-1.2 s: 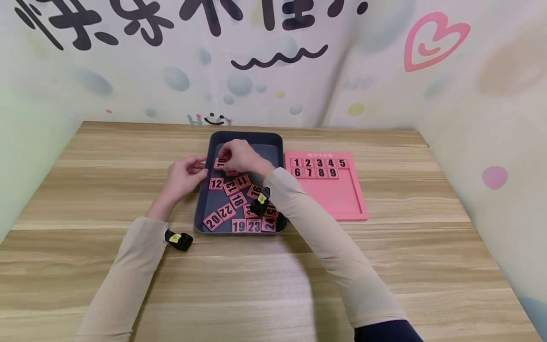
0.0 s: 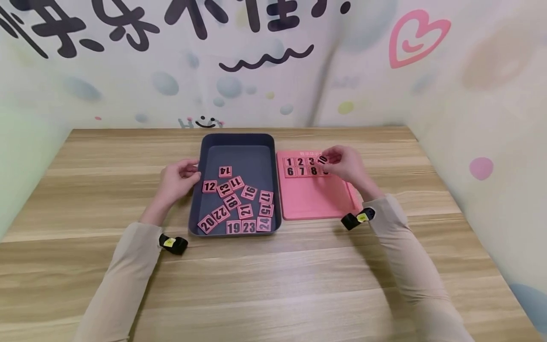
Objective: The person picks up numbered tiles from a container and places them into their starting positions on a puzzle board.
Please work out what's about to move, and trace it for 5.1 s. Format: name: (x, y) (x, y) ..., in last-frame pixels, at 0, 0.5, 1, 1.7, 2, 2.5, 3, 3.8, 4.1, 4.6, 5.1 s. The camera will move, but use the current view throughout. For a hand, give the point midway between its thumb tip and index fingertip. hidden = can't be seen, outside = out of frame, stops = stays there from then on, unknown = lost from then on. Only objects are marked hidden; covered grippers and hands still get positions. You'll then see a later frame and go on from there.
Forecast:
pink number 10 tile: (322, 160) (337, 167) stops
pink number 11 tile: (236, 182) (236, 182) (236, 182) (236, 182) (236, 182) (236, 182) (236, 182) (235, 182) (234, 181) (236, 175) (269, 166)
right hand: (320, 162) (335, 169) (337, 173) (336, 171) (320, 164) (267, 161) (239, 168) (232, 180) (233, 182) (236, 176) (268, 168)

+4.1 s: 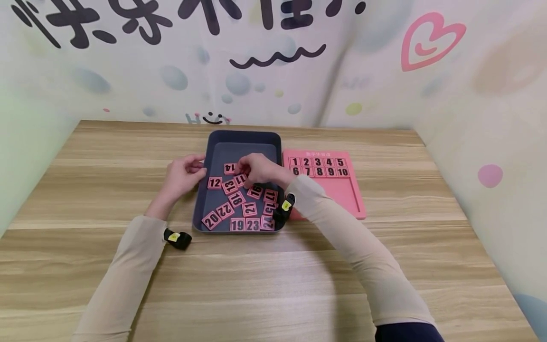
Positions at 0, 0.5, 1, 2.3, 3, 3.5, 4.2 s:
pink number 11 tile: (240, 179) (243, 172) (276, 164) (307, 187) (303, 186) (297, 182) (297, 183)
right hand: (239, 180) (242, 173) (275, 167) (307, 190) (305, 191) (303, 189) (286, 168)

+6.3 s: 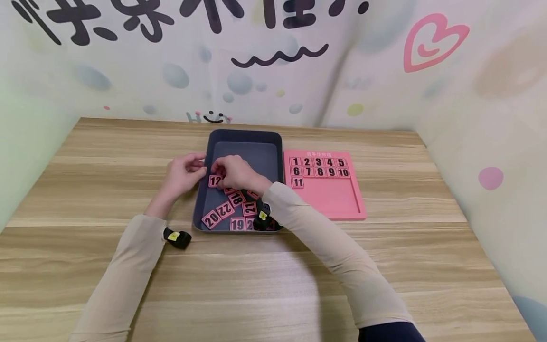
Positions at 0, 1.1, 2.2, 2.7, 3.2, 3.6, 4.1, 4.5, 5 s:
pink number 12 tile: (215, 181) (298, 174) (310, 182) stops
right hand: (214, 179) (297, 175) (312, 184) (296, 173) (257, 165) (237, 169) (227, 180) (227, 184) (229, 185)

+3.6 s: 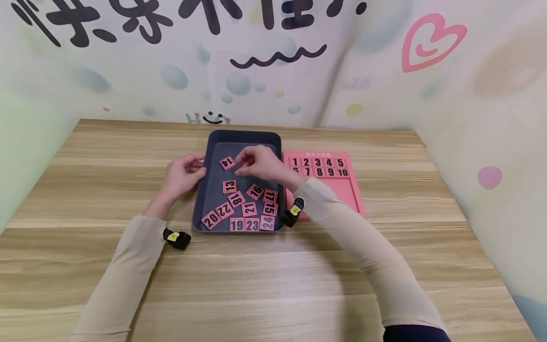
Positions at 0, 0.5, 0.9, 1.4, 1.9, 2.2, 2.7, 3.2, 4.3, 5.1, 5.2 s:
pink number 13 tile: (229, 186) (229, 186) (229, 187) (229, 185) (235, 174) (257, 169) (309, 173) (326, 184) (322, 182) hidden hidden
right hand: (236, 169) (226, 181) (226, 184) (228, 186) (235, 176) (257, 172) (307, 177) (324, 187) (326, 188) (277, 175) (268, 178)

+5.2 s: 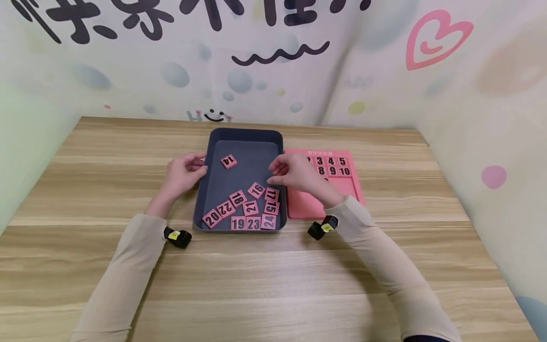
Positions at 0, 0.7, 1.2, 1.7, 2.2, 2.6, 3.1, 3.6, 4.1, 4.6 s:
right hand: (269, 177) (256, 192) (262, 180) (261, 191) (258, 193) (250, 177) (229, 157) (223, 155) (224, 160) (227, 161)

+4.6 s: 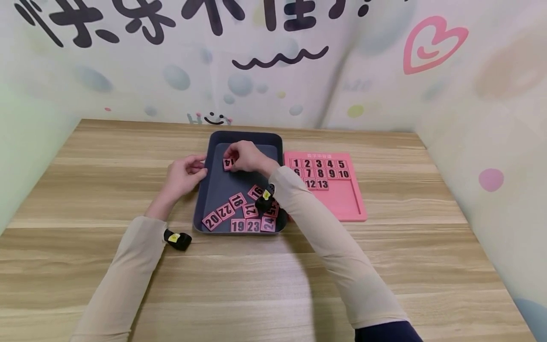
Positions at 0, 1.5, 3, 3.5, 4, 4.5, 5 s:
pink number 14 tile: (229, 163) (319, 181) (338, 197) (338, 190) (335, 184) stops
right hand: (227, 163) (315, 184) (339, 202) (340, 198) (339, 190) (330, 181) (279, 178)

